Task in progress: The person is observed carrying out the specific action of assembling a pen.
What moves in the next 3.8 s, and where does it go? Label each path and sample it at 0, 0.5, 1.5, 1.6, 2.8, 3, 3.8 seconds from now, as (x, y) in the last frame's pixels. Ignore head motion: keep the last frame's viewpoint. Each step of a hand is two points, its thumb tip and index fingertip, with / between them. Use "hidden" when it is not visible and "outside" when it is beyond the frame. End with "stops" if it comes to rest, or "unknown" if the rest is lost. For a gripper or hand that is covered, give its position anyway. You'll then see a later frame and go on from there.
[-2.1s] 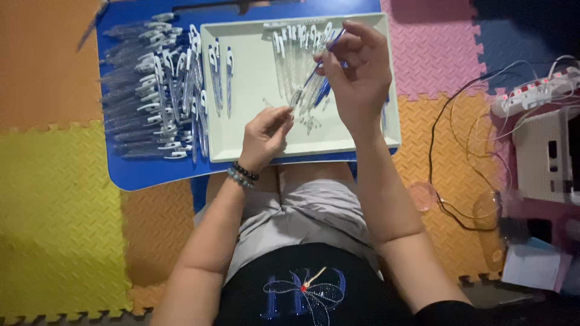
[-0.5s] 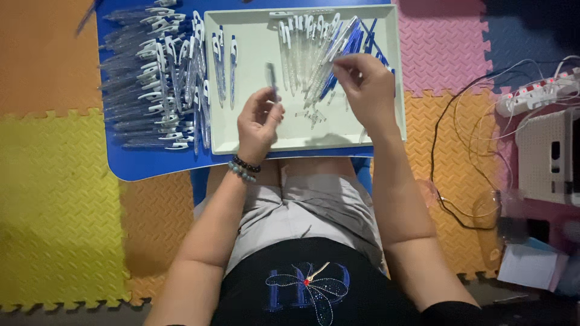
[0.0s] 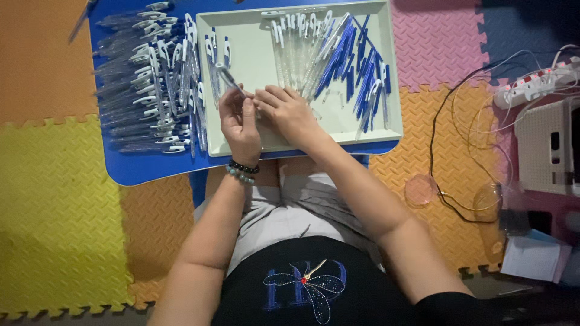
clear pen barrel with white clip: (233, 83) (270, 81) (292, 90) (295, 93) (302, 97) stops
short blue pen plunger: hidden (358, 90) (331, 78) (325, 77) (337, 87) (338, 81) (324, 71)
left hand: (245, 101)/(239, 88) (271, 100)/(267, 87) (287, 109)/(287, 96) (289, 110)/(290, 97) stops
right hand: (258, 111)/(257, 103) (350, 82)/(351, 80) (327, 92)/(330, 77) (323, 97)/(326, 71) (334, 88)/(335, 82) (325, 81)/(329, 76) (322, 71)/(323, 53)

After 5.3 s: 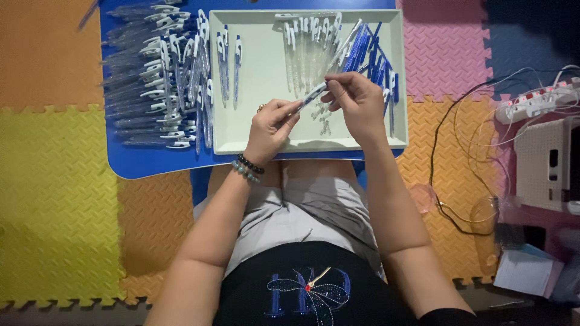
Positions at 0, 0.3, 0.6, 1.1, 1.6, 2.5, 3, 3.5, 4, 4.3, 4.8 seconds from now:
clear pen barrel with white clip: (309, 98) (308, 99) (309, 100) (311, 99) (310, 96) (306, 97) (307, 96) (228, 58) (236, 73) stops
clear pen barrel with white clip: (289, 57) (289, 57) (289, 57) (289, 57) (289, 57) (289, 57) (289, 57) (289, 57) (289, 56) (283, 52) (310, 96)
left hand: (298, 113)/(301, 100) (298, 113)/(302, 101) (298, 113)/(302, 101) (299, 114)/(303, 102) (300, 114)/(302, 101) (300, 116)/(300, 91) (295, 113)/(302, 94) (232, 78)/(225, 57) (292, 68)/(285, 48) (273, 74)/(273, 60) (300, 115)/(305, 100)
right hand: (332, 83)/(327, 79) (328, 83)/(326, 80) (328, 84)/(328, 85) (331, 83)/(327, 80) (331, 78)/(330, 68) (325, 79)/(326, 76) (332, 79)/(331, 74) (366, 85)/(365, 83) (356, 96)/(349, 100) (357, 103)/(350, 95) (344, 80)/(344, 66)

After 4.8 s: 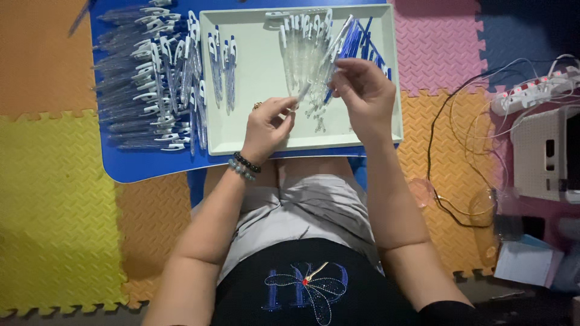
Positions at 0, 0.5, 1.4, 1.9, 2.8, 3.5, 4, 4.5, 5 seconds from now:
clear pen barrel with white clip: (302, 93) (306, 99) (297, 91) (293, 83) (298, 86) (305, 91) (307, 92) (306, 94) (301, 90)
blue ink refill: hidden hidden hidden hidden (343, 70) (340, 44) (325, 63) (315, 79) hidden
right hand: (335, 76)/(335, 62) (321, 78)/(319, 72) (372, 71)/(371, 63) (354, 78)/(352, 73) (346, 72)/(347, 80) (339, 51)/(367, 10) (322, 67)/(332, 38) (315, 74)/(320, 59) (354, 95)/(349, 93)

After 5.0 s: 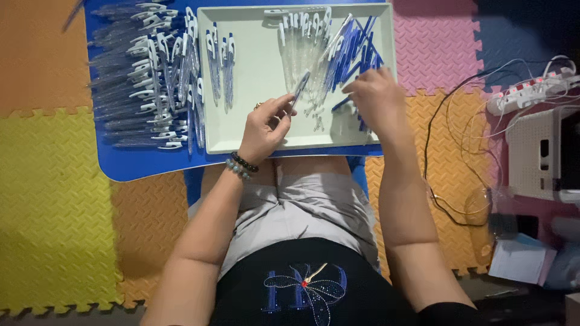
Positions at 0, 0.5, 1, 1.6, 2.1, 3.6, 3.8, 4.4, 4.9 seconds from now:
clear pen barrel with white clip: (300, 89) (296, 86) (304, 91) (309, 98) (309, 98) (305, 95) stops
short blue pen plunger: (341, 104) (346, 80) (335, 86) (336, 71) (331, 72) hidden hidden hidden hidden
left hand: (287, 115)/(294, 95) (288, 115)/(291, 96) (289, 118)/(298, 103) (290, 122)/(302, 107) (290, 123)/(302, 106) (288, 116)/(298, 99) stops
right hand: (352, 94)/(347, 92) (350, 85)/(349, 77) (337, 77)/(339, 51) (336, 68)/(349, 57) (324, 77)/(337, 63) (322, 76)/(320, 78) (319, 78)/(321, 85) (320, 71)/(323, 73) (313, 76)/(319, 76)

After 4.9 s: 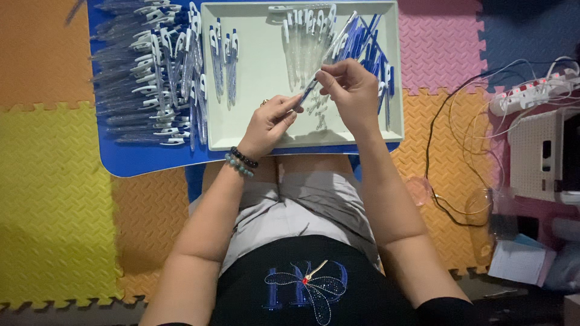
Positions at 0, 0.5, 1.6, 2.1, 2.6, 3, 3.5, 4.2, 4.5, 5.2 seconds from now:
clear pen barrel with white clip: (307, 91) (282, 85) (217, 67) stops
clear pen barrel with white clip: hidden (290, 54) (280, 44) (292, 59) (313, 92) (314, 91) (315, 92) (296, 74) (281, 75) (288, 77)
left hand: (295, 114)/(302, 95) (284, 100)/(285, 76) (292, 80)/(281, 54) (282, 95)/(283, 81) (295, 113)/(300, 103) (295, 112)/(300, 102) (297, 114)/(301, 101) (292, 109)/(292, 92) (288, 108)/(284, 97) (290, 110)/(287, 100)
right hand: (318, 73)/(324, 74) (344, 67)/(343, 64) (338, 106)/(345, 107) (341, 90)/(341, 73) (338, 73)/(344, 68) (333, 77)/(339, 72) (335, 78)/(335, 73) (381, 81)/(383, 80) (354, 70)/(355, 67) (350, 67)/(359, 53)

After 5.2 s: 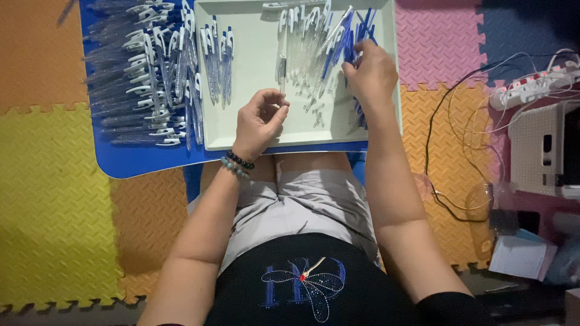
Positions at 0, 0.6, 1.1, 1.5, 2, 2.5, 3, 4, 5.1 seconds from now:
clear pen barrel with white clip: (283, 74) (283, 74) (296, 80) (303, 86) (303, 86) (302, 88) (298, 86) (300, 87) (293, 85)
blue ink refill: hidden (350, 32) (350, 26) (342, 35) (331, 44) (306, 83) hidden hidden hidden
short blue pen plunger: hidden hidden hidden hidden hidden hidden hidden (332, 69) (317, 99)
left hand: (285, 108)/(283, 98) (285, 108)/(283, 99) (290, 110)/(290, 95) (291, 112)/(294, 101) (291, 113)/(294, 102) (291, 113)/(294, 100) (290, 112)/(292, 97) stops
right hand: (347, 64)/(356, 49) (357, 33)/(361, 43) (346, 24)/outside (345, 34)/(366, 6) (332, 41)/(351, 16) (317, 68)/(313, 63) (355, 78)/(356, 71) (338, 82)/(338, 64) (325, 86)/(326, 78)

